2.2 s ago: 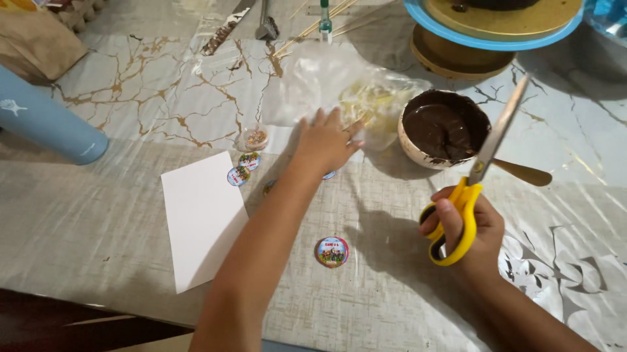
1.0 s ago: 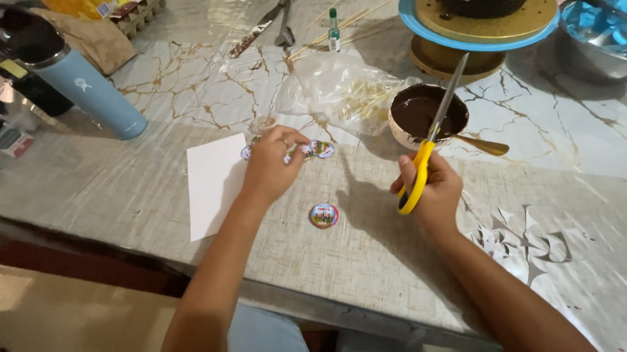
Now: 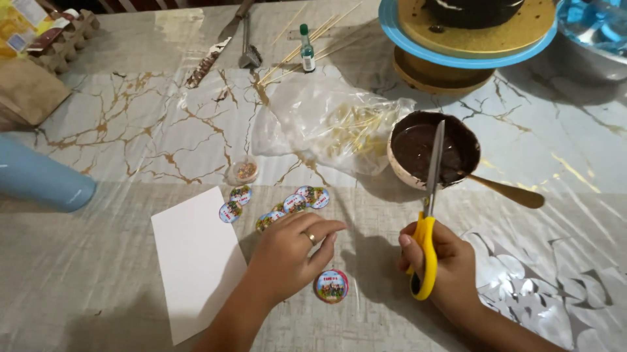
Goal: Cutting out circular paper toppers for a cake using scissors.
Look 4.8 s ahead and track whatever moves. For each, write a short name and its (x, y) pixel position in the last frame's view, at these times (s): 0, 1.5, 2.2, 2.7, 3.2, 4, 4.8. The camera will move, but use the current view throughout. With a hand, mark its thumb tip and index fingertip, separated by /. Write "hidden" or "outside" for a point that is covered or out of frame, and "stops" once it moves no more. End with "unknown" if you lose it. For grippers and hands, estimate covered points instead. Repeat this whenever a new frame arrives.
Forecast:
yellow-handled scissors: (427, 215) (440, 212) (409, 221) (392, 237) (387, 240) (391, 242) (393, 244)
round printed paper topper: (272, 219) (282, 216) (329, 184) (332, 198) (334, 202) (330, 208) (329, 210)
left hand: (333, 240)/(341, 227) (294, 225)/(286, 202) (346, 197)/(338, 177) (341, 200)/(331, 170) (339, 197)/(337, 199) (336, 202)/(335, 198) (336, 203)/(335, 197)
right hand: (404, 238)/(402, 239) (416, 234)/(415, 232) (392, 249)/(395, 241) (378, 270)/(380, 253) (376, 278)/(378, 258) (391, 288)/(386, 266) (388, 289)/(395, 266)

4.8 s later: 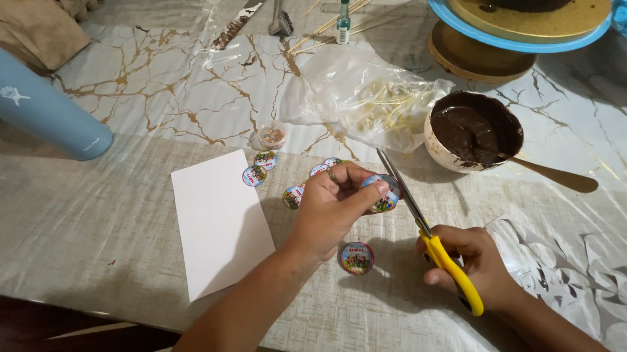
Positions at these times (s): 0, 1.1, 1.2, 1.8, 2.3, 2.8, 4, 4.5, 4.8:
yellow-handled scissors: (427, 235) (436, 235) (435, 235) (431, 237) (435, 236) (436, 235) (438, 236) (442, 223) (434, 226)
round printed paper topper: (380, 193) (380, 198) (380, 198) (381, 200) (381, 198) (379, 200) (379, 201) (380, 177) (375, 182)
left hand: (378, 187)/(376, 182) (380, 193)/(375, 189) (380, 193)/(377, 187) (380, 195)/(377, 189) (379, 193)/(376, 187) (379, 193)/(376, 189) (381, 196)/(378, 190) (372, 178)/(372, 168) (373, 179)/(376, 168)
right hand: (424, 281)/(428, 258) (444, 288)/(437, 258) (444, 290)/(434, 258) (440, 291)/(433, 264) (448, 291)/(433, 261) (444, 289)/(440, 256) (449, 289)/(442, 256) (444, 273)/(435, 246) (437, 276)/(428, 249)

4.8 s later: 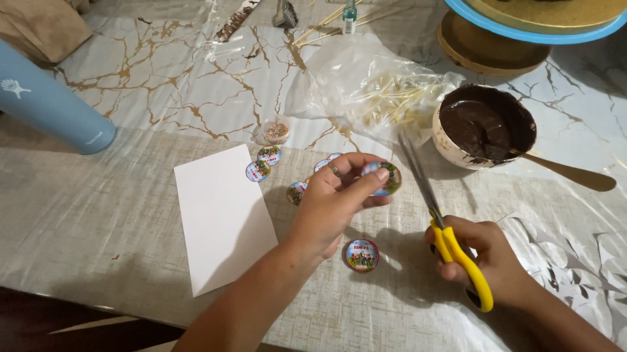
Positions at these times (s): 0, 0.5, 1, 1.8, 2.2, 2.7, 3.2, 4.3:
round printed paper topper: (381, 179) (389, 186) (390, 186) (391, 190) (390, 193) (386, 198) (381, 183) (386, 176)
left hand: (379, 176)/(382, 165) (385, 182)/(381, 174) (384, 182)/(380, 175) (386, 185)/(381, 179) (385, 189)/(380, 180) (383, 191)/(377, 182) (378, 182)/(377, 169) (377, 177)/(370, 168)
right hand: (442, 275)/(433, 247) (438, 281)/(434, 254) (440, 281)/(436, 256) (449, 284)/(441, 257) (450, 286)/(443, 255) (447, 287)/(447, 256) (450, 281)/(447, 253) (437, 271)/(437, 246)

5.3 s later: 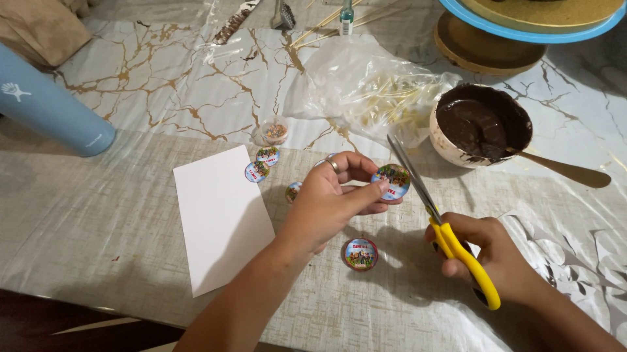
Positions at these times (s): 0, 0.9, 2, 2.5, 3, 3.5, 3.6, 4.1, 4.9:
round printed paper topper: (390, 182) (398, 192) (397, 194) (375, 236) (360, 251) (362, 250) stops
left hand: (380, 183)/(374, 173) (388, 194)/(382, 180) (388, 194)/(382, 182) (376, 227)/(386, 209) (366, 241)/(369, 231) (370, 243)/(365, 232) (376, 252)/(367, 234) (345, 278)/(384, 246) (359, 271)/(376, 252)

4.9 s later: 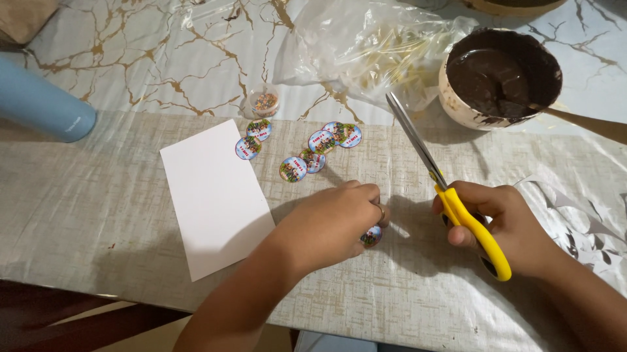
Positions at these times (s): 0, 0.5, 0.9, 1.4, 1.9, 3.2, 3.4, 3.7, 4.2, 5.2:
yellow-handled scissors: (444, 188) (443, 188) (443, 187) (444, 189) (447, 185) (434, 210) stops
round printed paper topper: (321, 142) (321, 142) (321, 142) (321, 142) (316, 141) (383, 180) (382, 178) (382, 178) (383, 178) (378, 180)
left hand: (360, 250)/(378, 229) (363, 256)/(379, 238) (360, 256)/(377, 239) (361, 245)/(377, 233) (321, 154)/(318, 129) (387, 174)/(383, 175) (382, 171)/(383, 173) stops
right hand: (444, 240)/(441, 215) (443, 240)/(440, 215) (443, 240)/(440, 216) (443, 241)/(440, 215) (445, 234)/(444, 213) (447, 264)/(425, 229) (447, 265)/(425, 228) (444, 264)/(426, 228) (443, 264)/(426, 230) (445, 266)/(442, 229)

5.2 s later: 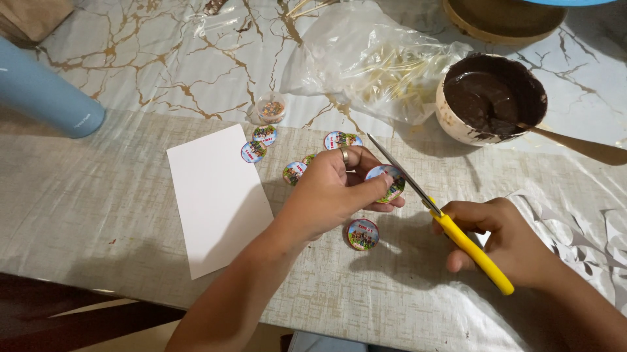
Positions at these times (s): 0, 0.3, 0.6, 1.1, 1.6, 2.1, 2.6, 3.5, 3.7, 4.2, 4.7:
yellow-handled scissors: (439, 214) (440, 214) (439, 214) (443, 211) (439, 212) (436, 211) (447, 204) (441, 208) stops
round printed paper topper: (385, 184) (384, 182) (386, 182) (379, 174) (383, 177) (384, 178) (386, 164) stops
left hand: (387, 176)/(389, 176) (387, 175)/(387, 173) (387, 175)/(390, 176) (384, 171)/(384, 169) (388, 176)/(388, 173) (389, 177)/(389, 176) (377, 166)/(372, 157) (384, 174)/(373, 170) stops
right hand: (445, 269)/(441, 235) (448, 270)/(438, 234) (446, 269)/(439, 234) (448, 266)/(443, 232) (446, 267)/(440, 233) (441, 265)/(439, 233) (441, 248)/(440, 224) (436, 256)/(433, 227) (440, 260)/(435, 227) (436, 256)/(436, 228) (442, 260)/(440, 229)

